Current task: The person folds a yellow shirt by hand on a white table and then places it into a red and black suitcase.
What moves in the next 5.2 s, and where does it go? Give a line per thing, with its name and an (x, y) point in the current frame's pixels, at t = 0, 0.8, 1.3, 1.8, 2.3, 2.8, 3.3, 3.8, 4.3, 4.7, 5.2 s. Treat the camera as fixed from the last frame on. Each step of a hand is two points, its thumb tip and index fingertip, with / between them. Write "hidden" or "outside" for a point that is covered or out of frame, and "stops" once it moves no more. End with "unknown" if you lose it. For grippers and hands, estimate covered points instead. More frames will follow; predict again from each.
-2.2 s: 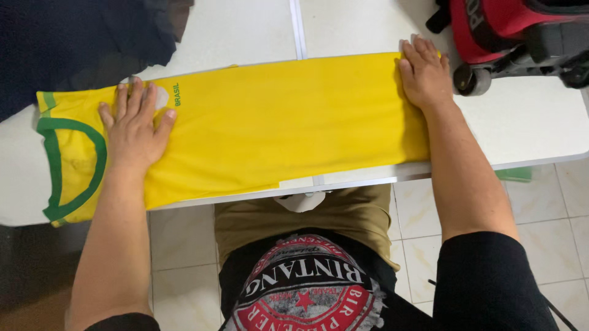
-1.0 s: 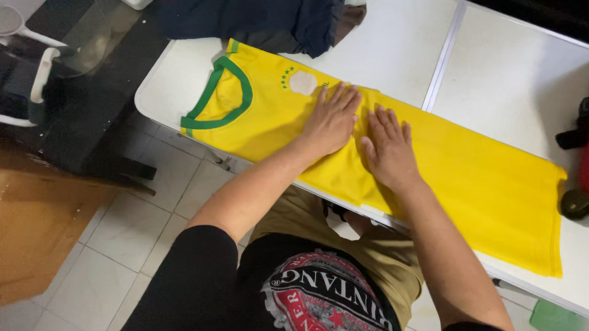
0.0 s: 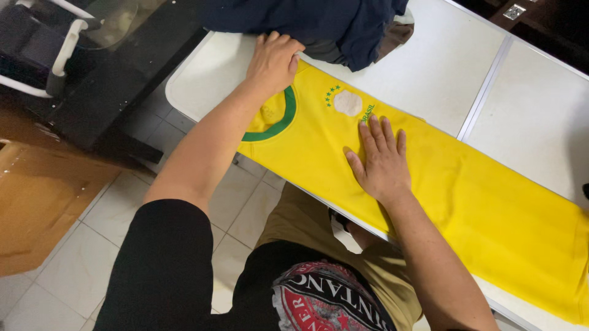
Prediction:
yellow Brasil shirt: (405, 175) (405, 175) (405, 175) (405, 175) (405, 175) (405, 175) (405, 175) (405, 175) (405, 184) (405, 192) (411, 193)
pile of dark navy clothes: (308, 28) (307, 23) (326, 39) stops
left hand: (296, 61)/(300, 45) (281, 45)/outside (311, 111)/(320, 90) (264, 114)/(256, 84) (263, 138)/(265, 107) (294, 154)/(297, 120) (300, 145)/(298, 108) (336, 139)/(343, 107) (320, 134)/(331, 103) (314, 139)/(320, 122) (311, 134)/(317, 117)
right hand: (349, 155)/(365, 123) (346, 158)/(361, 126) (346, 157)/(362, 125) (346, 158)/(363, 126) (407, 165)/(424, 139) (473, 222)/(501, 201) (542, 263)/(566, 253) (529, 233)/(548, 218) (522, 236)/(551, 221) (525, 244)/(536, 238) (521, 255)/(530, 239)

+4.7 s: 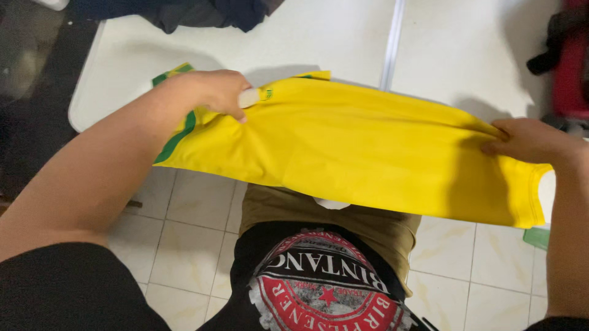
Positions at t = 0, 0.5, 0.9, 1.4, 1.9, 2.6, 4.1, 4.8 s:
yellow Brasil shirt: (341, 147) (349, 147) (352, 149) (395, 62) (358, 94) (345, 128) (351, 134) (338, 126)
left hand: (242, 124)/(245, 103) (237, 120)/(240, 100) (234, 137)/(234, 121) (211, 19)/outside (236, 97)/(240, 92) (195, 156)/(200, 131) (151, 57)/(149, 33) (197, 72)/(197, 55)
right hand: (484, 151)/(494, 142) (480, 165)/(487, 145) (491, 169)/(492, 156) (541, 97)/(562, 82) (501, 140)/(505, 133) (519, 203)/(522, 190) (499, 139)/(510, 128) (311, 41)/(324, 37)

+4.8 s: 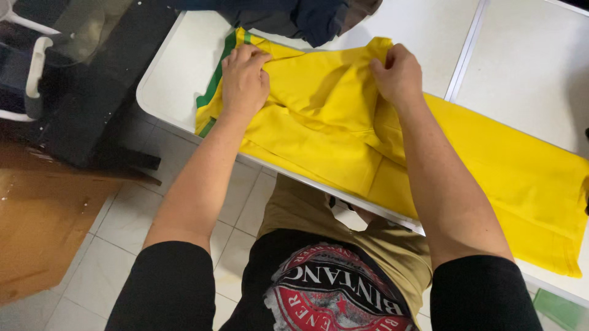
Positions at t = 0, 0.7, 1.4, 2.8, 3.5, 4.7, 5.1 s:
yellow Brasil shirt: (387, 147) (375, 152) (390, 150) (390, 150) (390, 150) (379, 148) (385, 144)
left hand: (263, 70)/(267, 55) (225, 107)/(225, 87) (243, 111)/(232, 79) (308, 83)/(300, 51) (298, 81)/(290, 48) (253, 67)/(271, 60) (262, 48)/(267, 42)
right hand: (373, 63)/(386, 62) (351, 96)/(348, 80) (513, 156)/(546, 139) (373, 110)/(390, 83) (495, 200)/(516, 177) (299, 155)/(301, 152) (384, 79)/(377, 83)

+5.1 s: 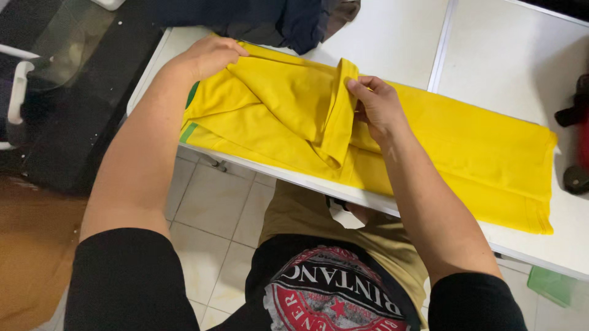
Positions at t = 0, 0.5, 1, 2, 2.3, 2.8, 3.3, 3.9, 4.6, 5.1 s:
yellow Brasil shirt: (364, 138) (369, 138) (367, 136) (365, 140) (376, 143) (376, 143) (376, 143) (367, 144) (363, 132) (361, 133)
left hand: (239, 57)/(243, 51) (235, 48)/(236, 44) (285, 87)/(285, 60) (285, 86)/(286, 59) (277, 88)/(282, 64) (307, 104)/(299, 71) (228, 78)/(220, 53) (176, 129)/(172, 121) (204, 126)/(196, 121) (369, 139)/(365, 101)
right hand: (356, 77)/(350, 82) (365, 87)/(374, 84) (355, 148)/(367, 144) (322, 179)/(327, 167) (355, 128)/(365, 101) (361, 131)/(375, 99) (360, 132)/(375, 99) (360, 131)/(374, 99) (439, 149)/(457, 125) (463, 132)/(476, 116)

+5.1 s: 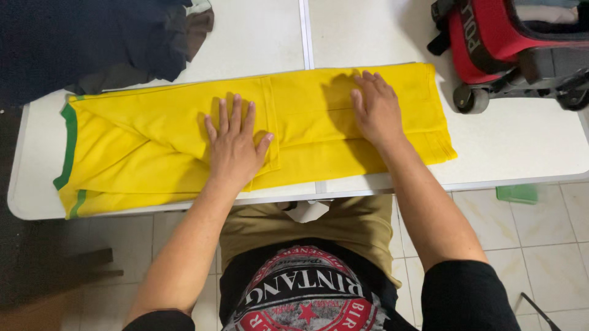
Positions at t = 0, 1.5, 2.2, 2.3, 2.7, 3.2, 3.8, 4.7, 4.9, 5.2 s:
yellow Brasil shirt: (258, 133) (258, 133) (260, 137) (262, 138) (256, 136) (259, 139) (256, 144) (211, 132) (206, 133) (204, 135)
left hand: (269, 136)/(249, 102) (400, 127)/(378, 82) (402, 128)/(379, 92) (403, 127)/(379, 92) (398, 132)/(383, 96) (403, 131)/(386, 97) (403, 129)/(382, 99) (298, 70)/(300, 72) (280, 66)/(293, 68) (267, 66)/(283, 73)
right hand: (356, 96)/(362, 77) (430, 108)/(449, 118) (421, 115)/(425, 119) (428, 109)/(426, 112) (417, 123)/(452, 121) (431, 109)/(423, 104) (432, 110)/(439, 99) (289, 131)/(306, 113) (287, 127)/(298, 118) (266, 137)/(276, 125)

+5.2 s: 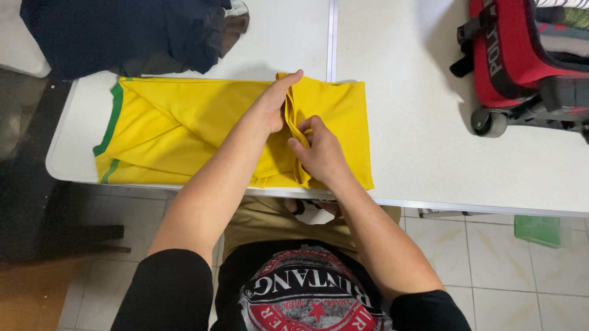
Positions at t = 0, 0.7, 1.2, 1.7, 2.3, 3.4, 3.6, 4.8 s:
left hand: (300, 75)/(314, 83) (291, 84)/(288, 80) (283, 86)/(273, 79) (307, 133)/(296, 104) (308, 160)/(292, 126) stops
right hand: (292, 140)/(303, 130) (276, 186)/(279, 168) (277, 178)/(281, 169) (318, 114)/(321, 92) (312, 119)/(306, 96) (347, 90)/(361, 67) (320, 143)/(328, 110) (276, 90)/(278, 67)

